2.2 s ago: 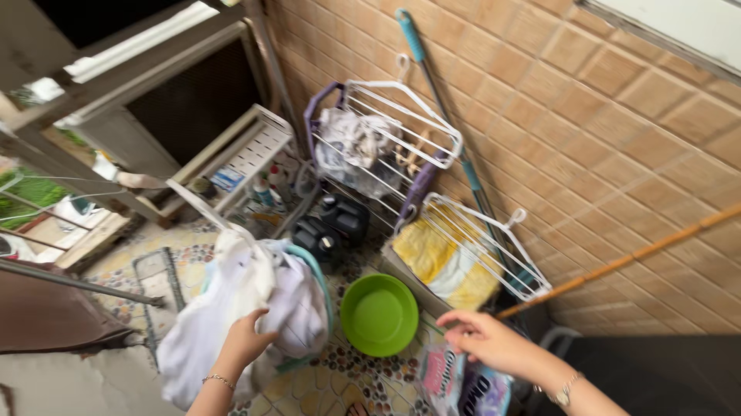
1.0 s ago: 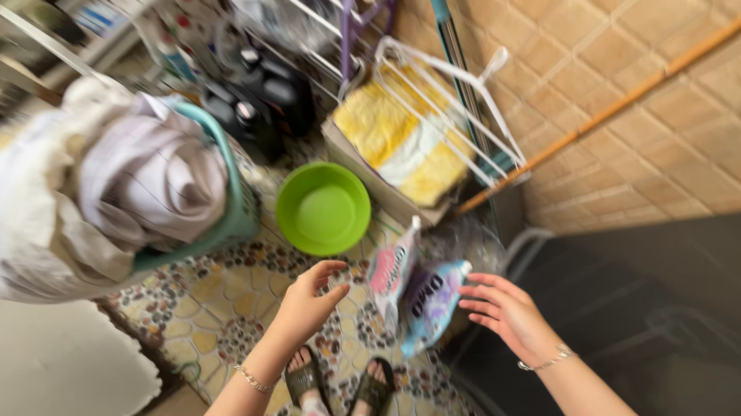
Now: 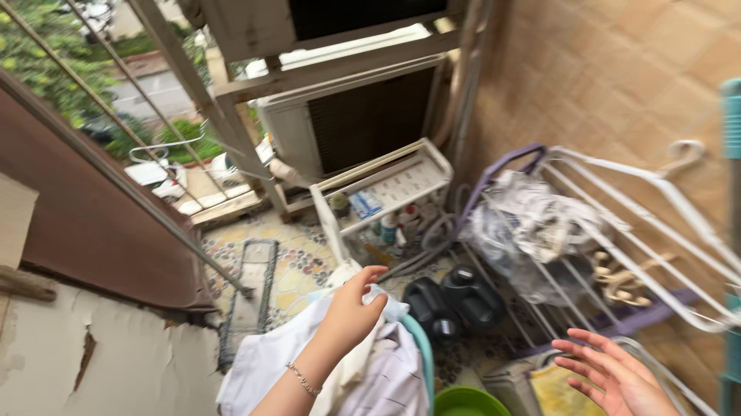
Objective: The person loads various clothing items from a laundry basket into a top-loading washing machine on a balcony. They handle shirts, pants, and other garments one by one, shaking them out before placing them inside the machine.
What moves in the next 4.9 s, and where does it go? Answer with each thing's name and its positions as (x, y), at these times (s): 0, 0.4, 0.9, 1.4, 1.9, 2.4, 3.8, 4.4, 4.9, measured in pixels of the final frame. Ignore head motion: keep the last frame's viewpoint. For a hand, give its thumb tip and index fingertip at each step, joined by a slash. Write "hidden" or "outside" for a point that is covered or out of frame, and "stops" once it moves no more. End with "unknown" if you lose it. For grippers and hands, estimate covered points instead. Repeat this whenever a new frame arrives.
black detergent jug: (432, 310) (432, 310) (432, 310) (423, 315) (441, 287) (448, 185) (388, 152) stops
left hand: (385, 296)/(385, 269) (365, 263)/(372, 245) (355, 274)/(366, 259) (332, 268)/(343, 263) (318, 218)/(329, 207) (302, 152)/(311, 141) (324, 128)/(330, 120) (340, 133)/(349, 127) (392, 173)/(401, 169)
right hand: (593, 350)/(573, 335) (471, 317)/(461, 307) (419, 299)/(412, 296) (429, 317)/(429, 316) (477, 281)/(461, 283) (473, 174)/(466, 163) (410, 125)/(397, 113) (420, 137)/(405, 113) (469, 260)/(458, 255)

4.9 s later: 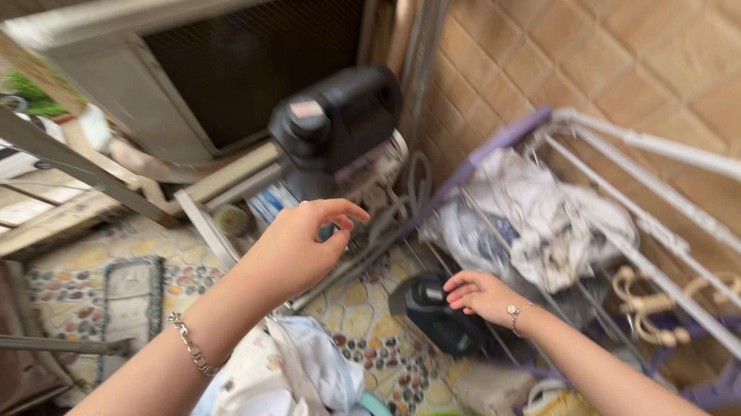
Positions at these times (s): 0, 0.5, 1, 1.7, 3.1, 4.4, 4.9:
black detergent jug: (440, 312) (437, 300) (431, 300) (406, 266) hidden hidden hidden
left hand: (348, 233)/(364, 215) (357, 285)/(369, 276) (322, 295)/(336, 284) (296, 276)/(310, 261) unknown
right hand: (469, 301)/(452, 292) (457, 330)/(469, 297) (453, 318)/(457, 311) (429, 277)/(444, 262) unknown

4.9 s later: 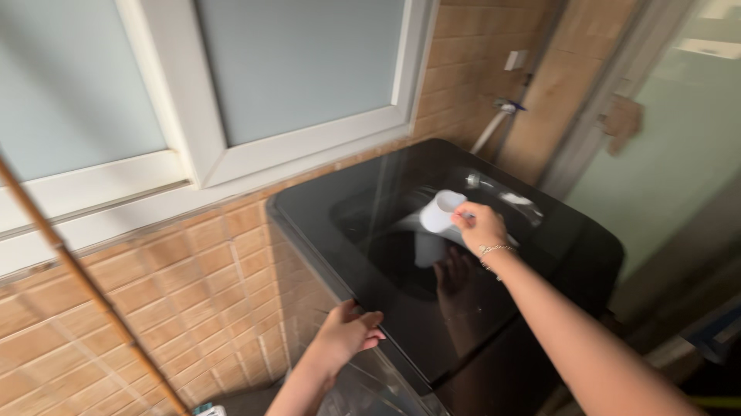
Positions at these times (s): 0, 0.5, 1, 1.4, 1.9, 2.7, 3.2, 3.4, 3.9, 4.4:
white plastic measuring cup: (442, 211) (543, 304) (558, 324) (578, 187) (464, 55) (384, 94) (375, 194) (367, 200) (374, 174) (413, 143)
black washing machine lid with glass window: (428, 254) (413, 278) (451, 250) (498, 177) (445, 84) (416, 56) (401, 55) (404, 57) (421, 34) (421, 34)
left hand: (378, 313)/(359, 301) (362, 335)/(361, 342) (384, 298)/(383, 298) (370, 192)/(372, 190) (287, 48)/(297, 66) (287, 115)/(263, 99) (281, 115)/(256, 102) (285, 121)/(260, 110) (315, 215)/(304, 203) (266, 295)/(249, 286)
right hand: (452, 220)/(455, 217) (564, 287)/(555, 298) (586, 295)/(551, 280) (644, 167)/(595, 149) (499, 19)/(474, 25) (372, 80)/(376, 89) (377, 195)/(376, 195) (370, 204)/(369, 201) (376, 187)/(373, 175) (345, 224)/(326, 198)

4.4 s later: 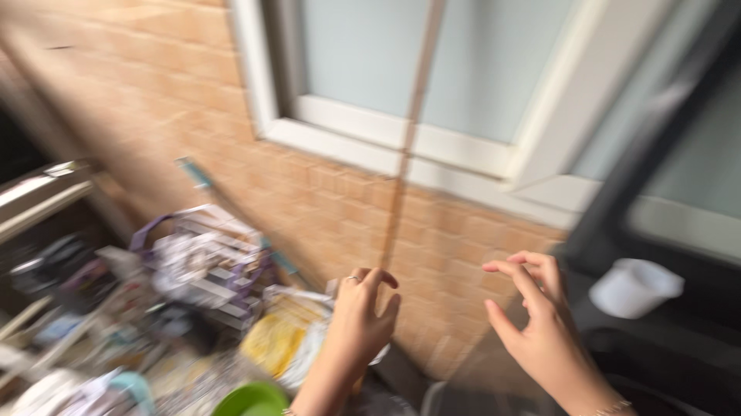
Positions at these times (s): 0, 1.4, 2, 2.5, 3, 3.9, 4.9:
left hand: (397, 299)/(391, 283) outside outside outside outside unknown
right hand: (493, 303)/(492, 270) outside outside outside outside outside outside

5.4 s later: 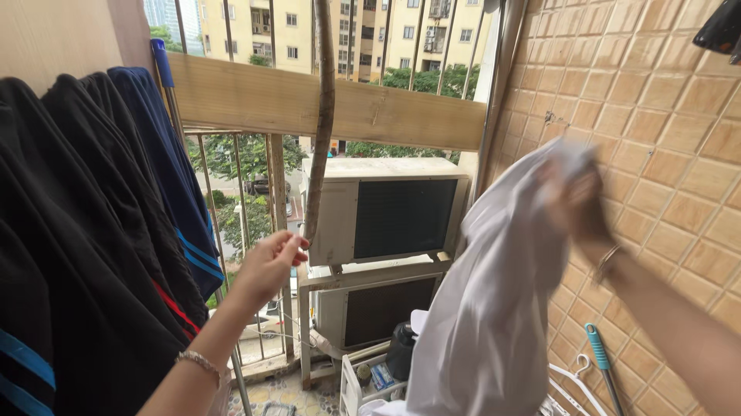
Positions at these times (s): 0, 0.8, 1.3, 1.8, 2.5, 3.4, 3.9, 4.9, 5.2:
white collared shirt: (498, 295) (557, 290) (469, 326) (664, 400) outside hidden hidden hidden hidden
left hand: (301, 241)/(310, 250) (341, 276)/(340, 263) (486, 368)/(466, 257) (518, 372)/(549, 368) outside unknown
right hand: (539, 201)/(532, 203) (578, 138)/(552, 146) (502, 195)/(492, 211) outside outside unknown

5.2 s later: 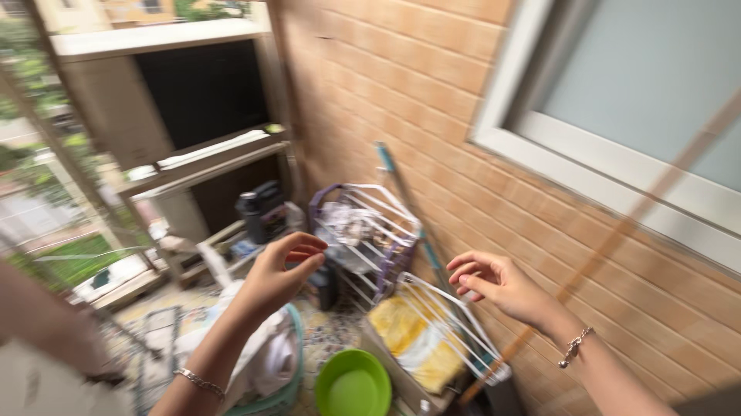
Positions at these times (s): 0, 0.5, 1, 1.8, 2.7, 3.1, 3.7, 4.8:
cream garment: (237, 347) (237, 347) (237, 347) (241, 322) (141, 319) (93, 267) (179, 165) (176, 196)
left hand: (322, 258)/(325, 249) (177, 277)/(185, 273) (179, 298)/(184, 294) (200, 311)/(202, 308) (114, 268)/(117, 256) (67, 203)/(62, 170) (48, 198)/(61, 181) (116, 191)/(123, 175)
right hand: (460, 280)/(450, 272) (299, 279)/(294, 277) (296, 303)/(292, 306) (275, 288)/(270, 294) (132, 288)/(139, 256) (102, 222)/(54, 165) (216, 75)/(193, 65) (195, 103)/(170, 89)

